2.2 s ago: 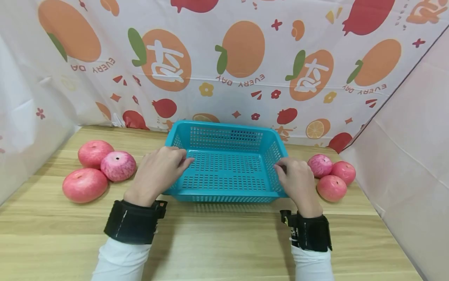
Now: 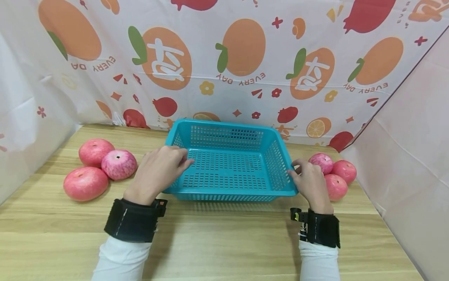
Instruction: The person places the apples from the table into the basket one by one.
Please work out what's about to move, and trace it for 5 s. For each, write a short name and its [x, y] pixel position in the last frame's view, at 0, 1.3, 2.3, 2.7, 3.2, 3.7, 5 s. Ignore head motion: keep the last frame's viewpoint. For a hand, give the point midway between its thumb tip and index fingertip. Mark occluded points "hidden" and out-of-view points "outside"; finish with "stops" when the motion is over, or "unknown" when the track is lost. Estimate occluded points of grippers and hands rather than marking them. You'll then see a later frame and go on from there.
left hand: [174, 167] [163, 149] [143, 143] [135, 142] [129, 141] [124, 140] [118, 147]

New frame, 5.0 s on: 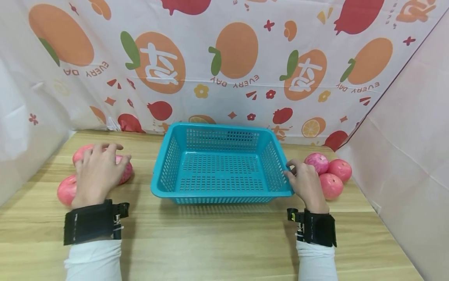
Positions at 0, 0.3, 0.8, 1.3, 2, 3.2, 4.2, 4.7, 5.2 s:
purple-pink streaked apple: [117, 169] [117, 169] [117, 169] [117, 169] [120, 168] [123, 168] [124, 165] [125, 156] [129, 151]
left hand: [113, 152] [113, 155] [108, 162] [110, 164] [113, 164] [118, 164] [118, 161] [118, 152] [122, 147]

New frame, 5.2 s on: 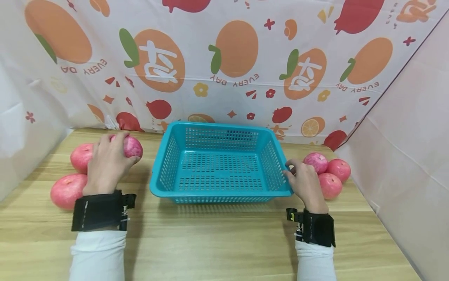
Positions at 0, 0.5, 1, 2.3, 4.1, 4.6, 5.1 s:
purple-pink streaked apple: [128, 150] [131, 145] [139, 138] [157, 128] [173, 129] [177, 129] [177, 130]
left hand: [120, 146] [123, 142] [131, 135] [151, 126] [166, 126] [169, 127] [170, 128]

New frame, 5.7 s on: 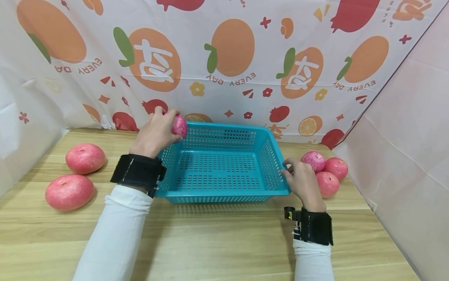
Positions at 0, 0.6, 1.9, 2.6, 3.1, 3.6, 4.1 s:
purple-pink streaked apple: [175, 128] [178, 128] [187, 132] [186, 136] [187, 140] [186, 143] [187, 146]
left hand: [167, 127] [171, 127] [181, 130] [180, 134] [181, 138] [182, 139] [181, 142]

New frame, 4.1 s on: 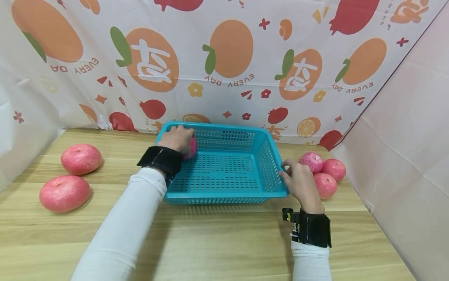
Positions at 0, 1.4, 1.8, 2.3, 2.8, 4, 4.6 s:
left hand: [178, 143] [179, 148] [180, 147] [184, 140] [185, 139] [169, 133] [161, 133]

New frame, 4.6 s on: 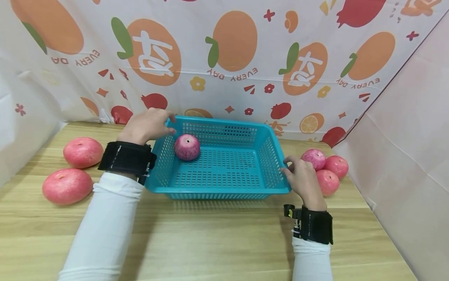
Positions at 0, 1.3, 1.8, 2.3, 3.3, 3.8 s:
left hand: [162, 128] [140, 130] [135, 132] [128, 139] [107, 151] [94, 160]

